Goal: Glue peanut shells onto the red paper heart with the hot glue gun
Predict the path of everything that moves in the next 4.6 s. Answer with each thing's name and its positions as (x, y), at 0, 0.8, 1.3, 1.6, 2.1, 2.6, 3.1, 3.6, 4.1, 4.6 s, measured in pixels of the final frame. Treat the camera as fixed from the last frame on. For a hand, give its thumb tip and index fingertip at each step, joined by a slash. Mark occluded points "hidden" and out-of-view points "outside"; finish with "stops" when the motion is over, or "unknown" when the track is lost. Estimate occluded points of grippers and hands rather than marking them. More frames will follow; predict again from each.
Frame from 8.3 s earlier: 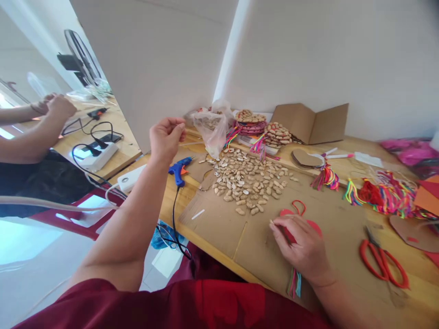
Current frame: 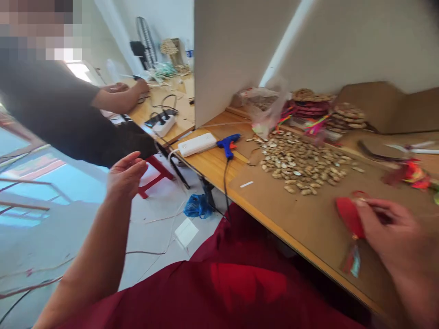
peanut shell: (358, 201) (327, 205) (321, 209) (318, 212) (318, 202) (319, 203) (325, 196) hidden hidden hidden
left hand: (148, 163)/(141, 153) (278, 182)/(280, 178) (307, 208)/(309, 204) (315, 210)/(318, 212) (310, 198)/(313, 201) (315, 202)/(319, 200) (323, 195)/(320, 197) (298, 172)/(304, 173) (303, 172)/(310, 173) (284, 187)/(291, 187)
right hand: (355, 201)/(361, 202) (330, 206)/(326, 211) (290, 246)/(301, 249) (276, 248)/(285, 246) (277, 242)/(281, 245) (277, 237)/(274, 237) (277, 238)/(281, 237) (277, 237)/(283, 239) (275, 237)/(283, 240) (281, 236)/(290, 240)

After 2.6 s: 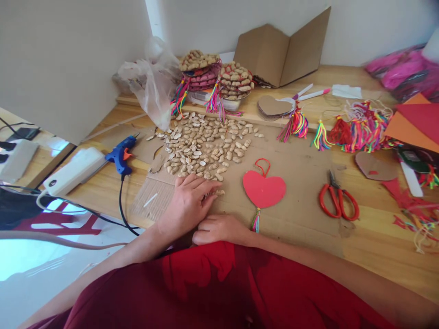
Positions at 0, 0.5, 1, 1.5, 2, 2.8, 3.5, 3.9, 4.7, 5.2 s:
peanut shell: (220, 192) (225, 182) hidden hidden hidden hidden hidden hidden hidden hidden
peanut shell: hidden hidden hidden hidden hidden hidden (178, 172) (177, 187) (180, 161) (184, 152)
left hand: (217, 193)/(221, 188) (221, 182)/(223, 183) (200, 163)/(208, 161) (202, 162)/(211, 159) (182, 190)/(190, 186) (183, 183)/(186, 181) (180, 172)/(182, 168) (175, 182)/(178, 180) (183, 163)/(186, 160) (185, 154)/(186, 151)
right hand: (194, 242)/(194, 241) (195, 242)/(201, 238) (196, 241)/(202, 239) (195, 242)/(203, 239) stops

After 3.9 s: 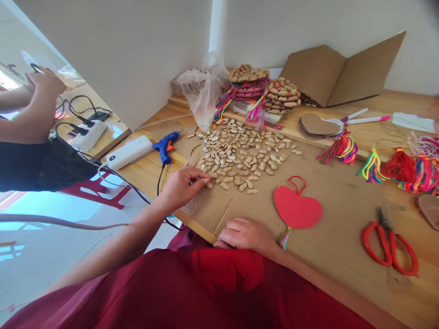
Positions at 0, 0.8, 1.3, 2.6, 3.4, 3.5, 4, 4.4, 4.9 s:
peanut shell: (209, 185) (217, 162) (221, 154) (213, 186) (211, 186) (211, 186) (216, 192) (226, 210) (227, 210)
left hand: (208, 180)/(210, 179) (220, 165)/(222, 162) (222, 157)/(222, 154) (208, 185)/(213, 185) (202, 185)/(208, 183) (204, 186)/(210, 184) (213, 195)/(215, 192) (224, 213)/(225, 207) (228, 212)/(226, 209)
right hand: (215, 239)/(228, 243) (213, 241)/(227, 242) (214, 241)/(227, 242) (216, 239)/(228, 243) (216, 239)/(227, 243) (215, 239)/(227, 243) (223, 231)/(223, 234) (230, 215)/(230, 213) (231, 214)/(233, 216)

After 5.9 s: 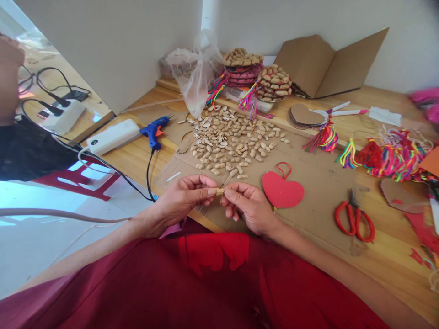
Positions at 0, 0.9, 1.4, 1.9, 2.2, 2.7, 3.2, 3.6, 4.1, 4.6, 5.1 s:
peanut shell: (219, 191) (220, 194) (204, 176) (202, 174) hidden hidden hidden hidden hidden hidden hidden
peanut shell: hidden hidden hidden hidden hidden hidden hidden hidden (218, 174) (216, 177) (200, 169)
left hand: (218, 192)/(215, 189) (217, 194)/(217, 191) (207, 177)/(203, 177) (200, 172)/(202, 174) (200, 174)/(207, 177) (215, 143)/(222, 144) (224, 142)/(225, 145) (221, 149)/(221, 152) (215, 179)/(213, 182) (214, 176)/(214, 177) (194, 169)/(198, 170)
right hand: (225, 191)/(225, 198) (224, 194)/(225, 199) (221, 197)/(220, 191) (219, 203)/(216, 202) (212, 221)/(207, 222) stops

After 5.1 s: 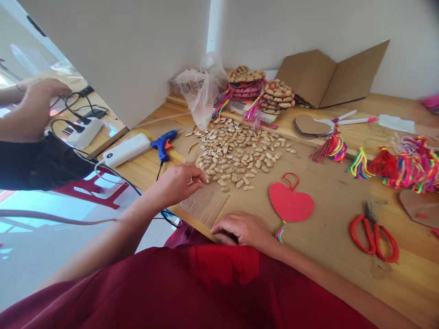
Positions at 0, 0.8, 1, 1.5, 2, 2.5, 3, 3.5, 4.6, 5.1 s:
left hand: (200, 181)/(205, 182) (190, 167)/(190, 168) (184, 149)/(185, 148) (229, 155)/(235, 157) (226, 152)/(233, 152) (226, 154)/(230, 157) (211, 186)/(213, 184) (204, 181)/(207, 181) (206, 150)/(214, 150) (224, 150)/(227, 148)

